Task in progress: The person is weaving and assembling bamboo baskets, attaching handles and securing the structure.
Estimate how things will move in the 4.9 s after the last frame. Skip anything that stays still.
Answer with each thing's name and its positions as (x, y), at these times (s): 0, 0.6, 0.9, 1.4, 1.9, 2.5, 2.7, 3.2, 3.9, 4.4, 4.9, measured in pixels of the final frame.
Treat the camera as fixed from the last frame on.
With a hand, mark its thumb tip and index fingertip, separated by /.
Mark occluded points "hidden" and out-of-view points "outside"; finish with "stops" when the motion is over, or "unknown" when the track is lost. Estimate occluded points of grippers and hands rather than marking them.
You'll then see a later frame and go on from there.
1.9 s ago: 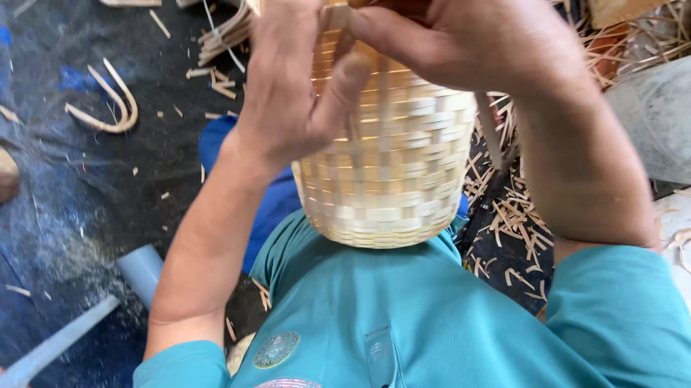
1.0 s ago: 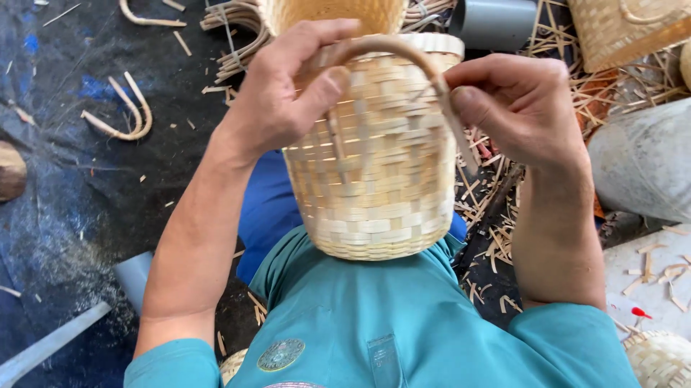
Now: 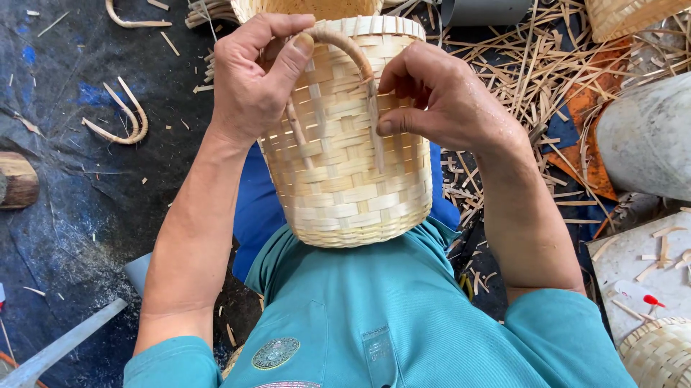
woven bamboo basket: (345, 134) (356, 151) (358, 145) (357, 132) (352, 134) (351, 132) (349, 133) (350, 131) (346, 121) (362, 132) (363, 139)
U-shaped rattan handle: (333, 41) (354, 46) (355, 45) (346, 37) (340, 43) (349, 33) (348, 34) (350, 33) (338, 22) (361, 28) (337, 40)
left hand: (309, 43)/(309, 25) (332, 62)/(327, 32) (336, 52)/(334, 30) (318, 45)/(319, 21) (320, 51)/(313, 29) (323, 41)/(326, 17) (325, 39)/(325, 19) (328, 37)/(328, 19) (314, 20)/(318, 15) (327, 40)/(329, 20) (295, 30)/(329, 24)
right hand: (379, 130)/(389, 86) (404, 95)/(414, 97) (396, 98)/(410, 109) (407, 155)/(393, 97) (380, 165)/(397, 79) (398, 151)/(401, 73) (389, 152)/(401, 72) (390, 150)/(399, 73) (376, 130)/(385, 57) (419, 119)/(413, 53) (356, 72)/(378, 60)

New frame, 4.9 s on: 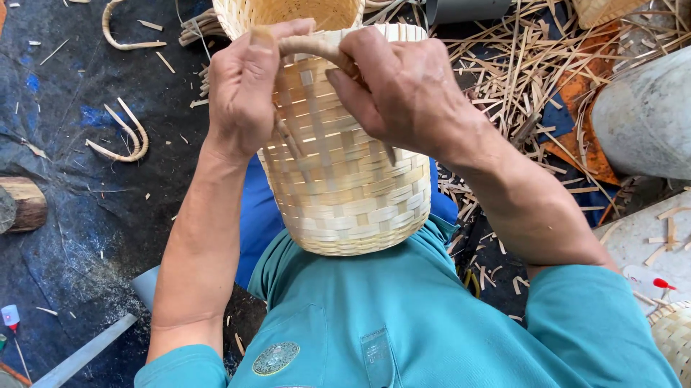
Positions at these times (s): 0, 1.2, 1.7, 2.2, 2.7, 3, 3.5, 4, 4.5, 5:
woven bamboo basket: (348, 142) (356, 136) (363, 132) (361, 119) (362, 120) (363, 118) (362, 121) (359, 125) (362, 126) (364, 114)
U-shaped rattan handle: (313, 46) (317, 59) (336, 48) (327, 32) (318, 40) (317, 43) (322, 45) (327, 47) (321, 47) (310, 58)
left hand: (269, 41)/(305, 31) (278, 56)/(314, 28) (302, 35)/(332, 23) (390, 172)/(369, 151) (395, 191)/(384, 167) (405, 190)/(379, 167) (400, 192)/(379, 172) (402, 194)/(376, 173) (400, 194)/(377, 188) (408, 201)/(386, 156)
right hand: (335, 76)/(355, 63) (339, 81)/(350, 68) (350, 70)/(381, 64) (363, 61)/(387, 67) (349, 67)/(374, 63) (338, 66)/(365, 56) (361, 72)/(369, 56) (363, 74)/(383, 69) (353, 69)/(375, 55) (374, 40)/(386, 54)

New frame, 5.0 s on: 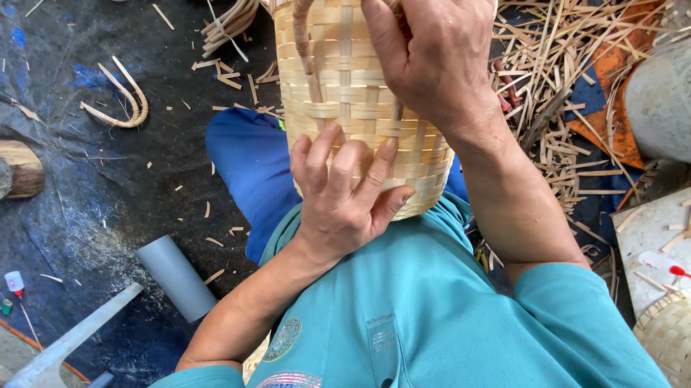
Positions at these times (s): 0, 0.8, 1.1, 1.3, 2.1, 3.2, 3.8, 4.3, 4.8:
woven bamboo basket: (365, 92) (420, 95) (451, 98) (457, 96) (430, 88) (292, 93) (257, 137) (290, 121) (290, 118)
U-shaped rattan handle: (303, 27) outside (611, 75) (617, 76) outside (173, 63) (140, 62) (205, 53) (207, 55)
long dark knife: (540, 125) (540, 125) (540, 125) (540, 125) (540, 125) (540, 125) (549, 117) (472, 79) (350, 53)
left hand: (412, 188)/(389, 138) (343, 148)/(309, 67) (353, 109)/(332, 46) (356, 98)/(339, 37) (346, 83)/(322, 29) (220, 113)/(224, 74) (145, 64)/(152, 70) (231, 63)/(218, 51) (234, 60)/(222, 52)
right hand: (377, 3)/(391, 21) (592, 43)/(569, 52) (602, 88)/(579, 75) (572, 80)/(548, 65) (599, 65)/(537, 46) (560, 96)/(560, 109) (547, 162)/(565, 157) outside outside/(590, 5)

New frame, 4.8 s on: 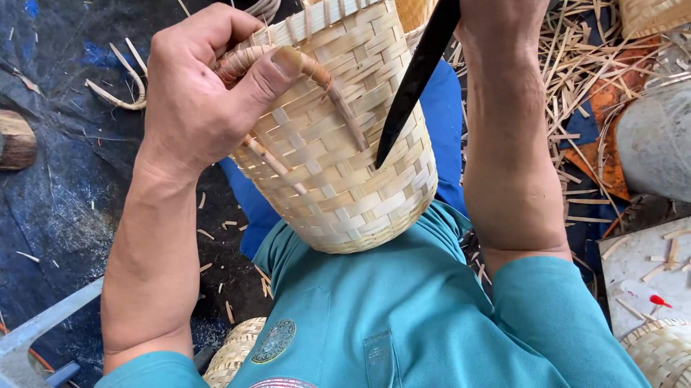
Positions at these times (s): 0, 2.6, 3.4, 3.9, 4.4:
woven bamboo basket: (335, 129) (374, 102) (399, 98) (376, 131) (371, 130)
U-shaped rattan handle: (265, 59) (318, 91) (368, 133) (272, 167) (279, 186)
long dark knife: (418, 75) (444, 53) hidden hidden hidden
left hand: (297, 68)/(273, 58) (337, 115)/(317, 86) (370, 146)/(357, 125) (282, 176)/(267, 158) (296, 209)/(273, 174)
right hand: (603, 30)/(593, 54) outside/(332, 12) unknown

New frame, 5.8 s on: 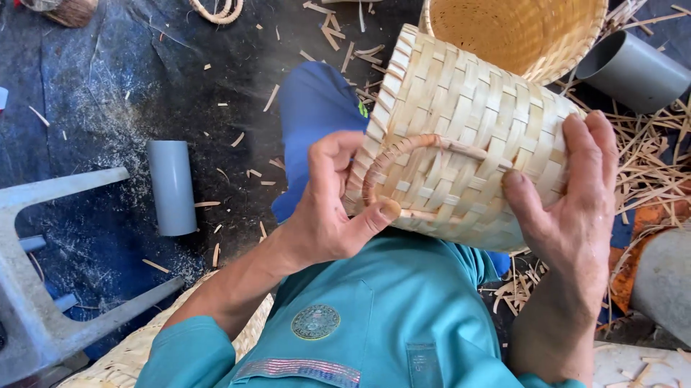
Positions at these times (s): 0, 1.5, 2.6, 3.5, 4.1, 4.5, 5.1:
woven bamboo basket: (464, 145) (420, 157) (419, 166) (333, 124) (290, 108) (296, 111) (289, 107)
U-shaped rattan handle: (373, 175) (445, 84) (470, 74) (298, 36) (199, 71) (202, 73) (181, 66)
left hand: (388, 209)/(363, 137) (449, 110)/(448, 32) (443, 102)/(470, 35) (268, 92)/(269, 28) (251, 153)/(168, 83) (256, 151)/(178, 87) (244, 142)/(176, 70)
right hand: (511, 179)/(573, 128) (460, 104)/(489, 48) (482, 89)/(507, 51) (525, 120)/(514, 55) (377, 152)/(398, 63) (381, 152)/(402, 64) (375, 143)/(394, 58)

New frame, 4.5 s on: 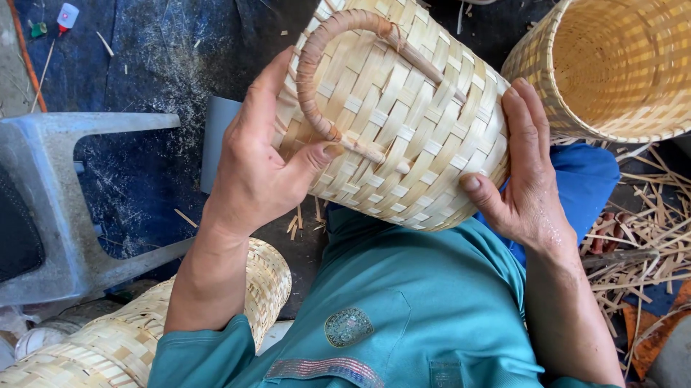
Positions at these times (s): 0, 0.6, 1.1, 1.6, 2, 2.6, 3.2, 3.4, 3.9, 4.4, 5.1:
woven bamboo basket: (394, 113) (389, 107) (390, 120) (410, 115) (428, 106) (420, 111) (415, 116) (415, 115) (408, 115) (412, 112) (419, 114)
U-shaped rattan handle: (313, 48) (298, 37) (271, 120) (299, 148) (329, 131) (355, 138) (334, 139) (327, 142) (304, 161) (309, 160) (315, 169)
left hand: (343, 145)/(293, 60) (338, 134)/(296, 41) (260, 157)/(272, 60) (293, 169)/(307, 84) (324, 146)/(327, 78) (268, 121)/(357, 94) (346, 163)/(345, 98) (346, 166)/(350, 104) (311, 141)/(338, 92) (323, 144)/(337, 96) (335, 152)/(351, 102)
right hand: (463, 177)/(512, 92) (459, 167)/(505, 84) (439, 217)/(495, 130) (461, 209)/(513, 133) (482, 158)/(526, 100) (493, 161)/(529, 105) (475, 161)/(516, 101) (473, 163)/(514, 105) (453, 174)/(499, 112) (453, 178)/(500, 115) (462, 177)/(505, 116)

